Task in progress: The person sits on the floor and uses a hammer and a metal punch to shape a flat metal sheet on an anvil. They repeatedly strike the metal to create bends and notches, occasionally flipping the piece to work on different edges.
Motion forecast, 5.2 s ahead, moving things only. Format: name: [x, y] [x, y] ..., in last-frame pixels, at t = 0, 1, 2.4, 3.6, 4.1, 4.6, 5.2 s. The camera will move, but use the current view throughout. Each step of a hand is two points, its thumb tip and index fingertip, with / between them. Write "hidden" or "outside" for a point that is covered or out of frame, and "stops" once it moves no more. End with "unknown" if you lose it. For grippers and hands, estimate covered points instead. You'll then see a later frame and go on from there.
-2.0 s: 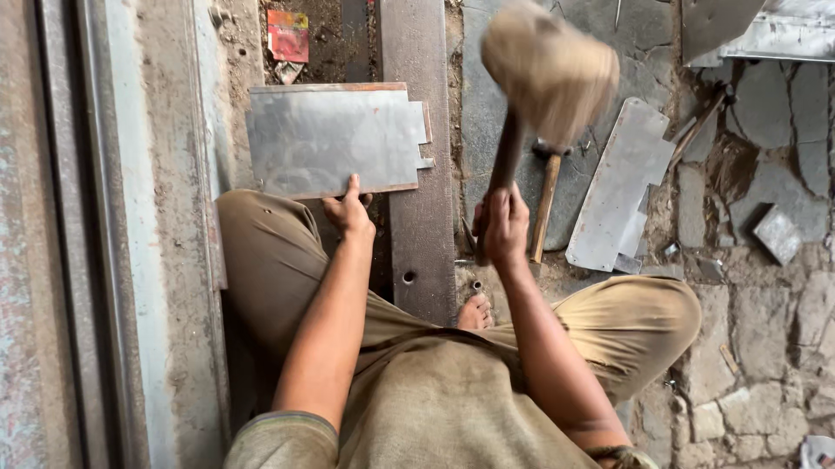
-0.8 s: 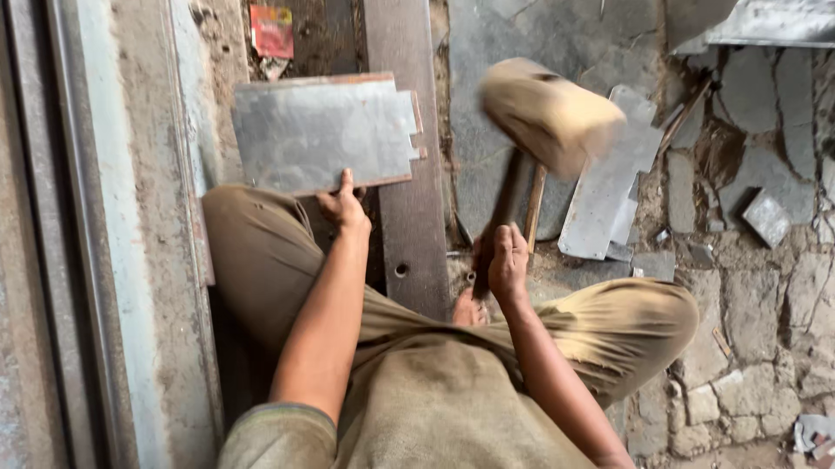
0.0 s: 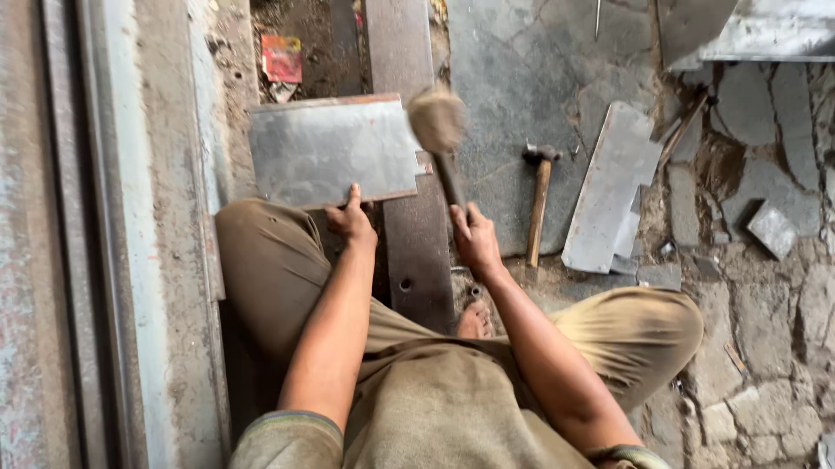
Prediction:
notched metal sheet with folded rusty edges: [334, 151] [322, 158] [695, 337] stops
wooden mallet: [442, 147] [472, 139] [477, 174] [477, 174] [477, 174] hidden hidden
left hand: [352, 185]/[347, 193] [339, 186]/[315, 181] [435, 178]/[429, 158] [463, 228]/[445, 203] [653, 358]/[635, 327] [768, 369]/[766, 332] [789, 436]/[792, 424]
right hand: [457, 203]/[460, 221] [476, 200]/[483, 214] [497, 233]/[514, 231] [502, 461]/outside [499, 458]/outside outside [495, 468]/outside

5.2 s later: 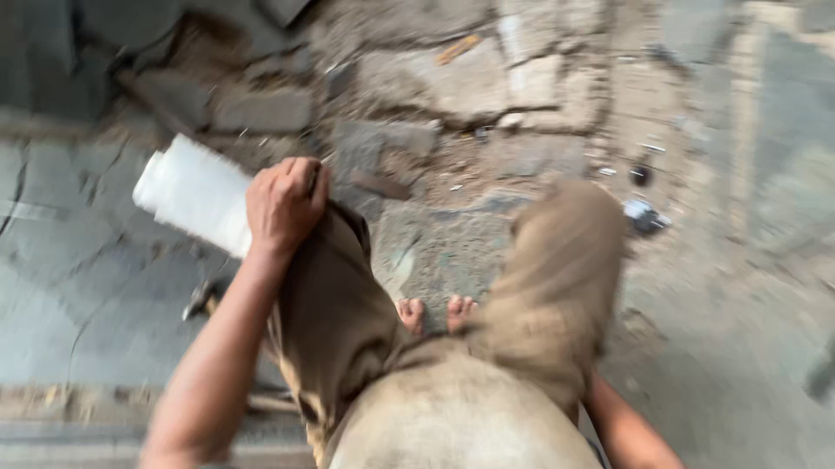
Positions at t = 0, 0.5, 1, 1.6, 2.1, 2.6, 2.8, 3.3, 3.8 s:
left hand: [329, 179]/[315, 176] [350, 292]/[344, 263] [380, 252]/[363, 223] unknown
right hand: [529, 338]/[542, 314] [529, 339]/[548, 329] [454, 331]/[480, 323] [536, 312]/[534, 312] [542, 415]/[521, 403] [565, 454]/[554, 442] [603, 375]/[598, 367] [565, 165]/[578, 162] [616, 188]/[631, 182]

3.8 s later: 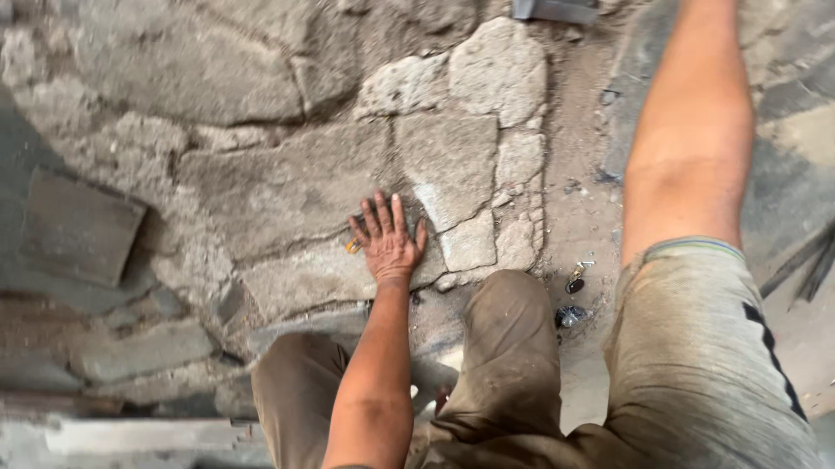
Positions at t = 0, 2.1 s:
right hand: [709, 71]/[727, 57] [488, 88]/[477, 61]

